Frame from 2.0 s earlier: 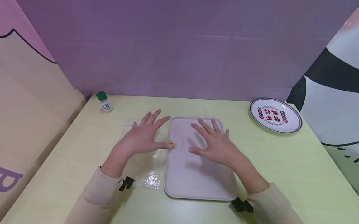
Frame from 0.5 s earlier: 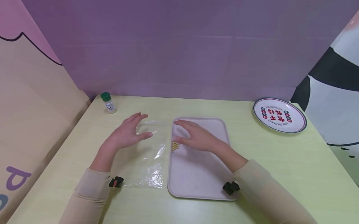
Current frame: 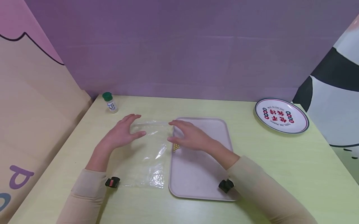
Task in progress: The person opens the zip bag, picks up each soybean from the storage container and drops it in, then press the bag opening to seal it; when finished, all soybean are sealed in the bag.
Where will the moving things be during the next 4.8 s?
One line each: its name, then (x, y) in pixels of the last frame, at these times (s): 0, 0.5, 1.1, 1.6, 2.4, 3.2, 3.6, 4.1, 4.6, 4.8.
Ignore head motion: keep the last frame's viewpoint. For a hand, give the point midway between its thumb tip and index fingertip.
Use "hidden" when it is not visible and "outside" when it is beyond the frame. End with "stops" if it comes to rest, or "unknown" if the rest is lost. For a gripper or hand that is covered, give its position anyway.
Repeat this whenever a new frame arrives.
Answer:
clear plastic zip bag: (145, 152) (145, 152) (145, 152) (144, 152) (144, 154) (142, 159) (139, 160) (137, 161) (139, 153) (140, 151)
left hand: (151, 124) (143, 121) (137, 122) (138, 123) (139, 124) (143, 121) (145, 120) (147, 118) (149, 116) (152, 116)
right hand: (176, 130) (170, 129) (170, 125) (172, 124) (173, 124) (168, 124) (165, 126) (166, 130) (174, 130) (176, 131)

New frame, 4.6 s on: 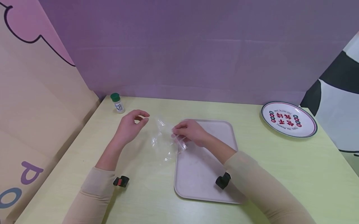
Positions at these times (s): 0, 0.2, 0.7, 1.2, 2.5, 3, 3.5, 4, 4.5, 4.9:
clear plastic zip bag: (147, 153) (148, 151) (149, 149) (150, 149) (150, 148) (150, 147) (150, 147) (149, 148) (151, 149) (153, 149)
left hand: (156, 117) (159, 117) (167, 118) (174, 122) (184, 134) (182, 132) (184, 134) stops
right hand: (180, 131) (182, 132) (183, 136) (183, 136) (183, 137) (182, 137) (183, 137) (183, 137) (185, 136) (188, 137)

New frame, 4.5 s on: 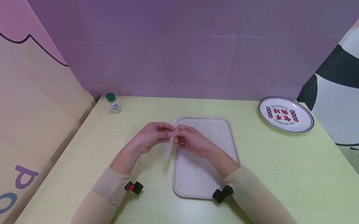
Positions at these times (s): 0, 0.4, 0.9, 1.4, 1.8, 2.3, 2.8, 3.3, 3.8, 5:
clear plastic zip bag: (149, 148) (150, 148) (153, 146) (156, 145) (160, 142) (162, 140) (161, 140) (159, 140) (156, 140) (153, 139)
left hand: (180, 132) (181, 132) (176, 132) (174, 132) (170, 130) (164, 128) (163, 127) (166, 127) (166, 129) (163, 130)
right hand: (182, 134) (185, 135) (188, 134) (189, 132) (193, 131) (198, 129) (199, 129) (196, 132) (190, 138) (191, 142)

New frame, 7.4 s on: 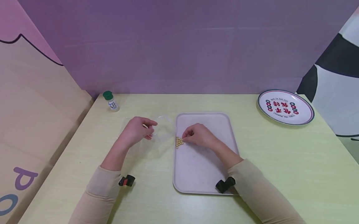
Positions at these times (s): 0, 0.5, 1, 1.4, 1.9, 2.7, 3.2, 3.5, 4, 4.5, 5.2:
small yellow soybean: (182, 139) (182, 137) (182, 128) (179, 128) (177, 130) (176, 132) hidden hidden hidden hidden hidden
right hand: (191, 139) (191, 137) (190, 128) (187, 129) (186, 131) (185, 133) (187, 128) (187, 132) (187, 137) (187, 141) (189, 142)

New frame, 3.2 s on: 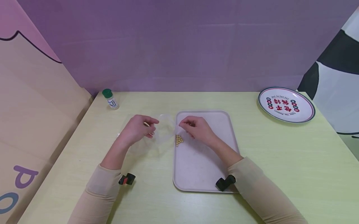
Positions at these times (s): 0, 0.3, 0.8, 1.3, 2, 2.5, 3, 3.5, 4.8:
right hand: (187, 126) (187, 130) (187, 135) (188, 139) (189, 140) (190, 140) (190, 140) (190, 140) (189, 136)

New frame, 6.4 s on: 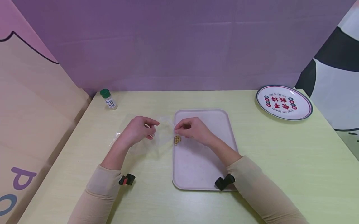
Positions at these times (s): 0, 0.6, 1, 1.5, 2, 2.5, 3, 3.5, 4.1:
right hand: (182, 131) (182, 132) (182, 132) (183, 129) (185, 128) (185, 134) (186, 139) stops

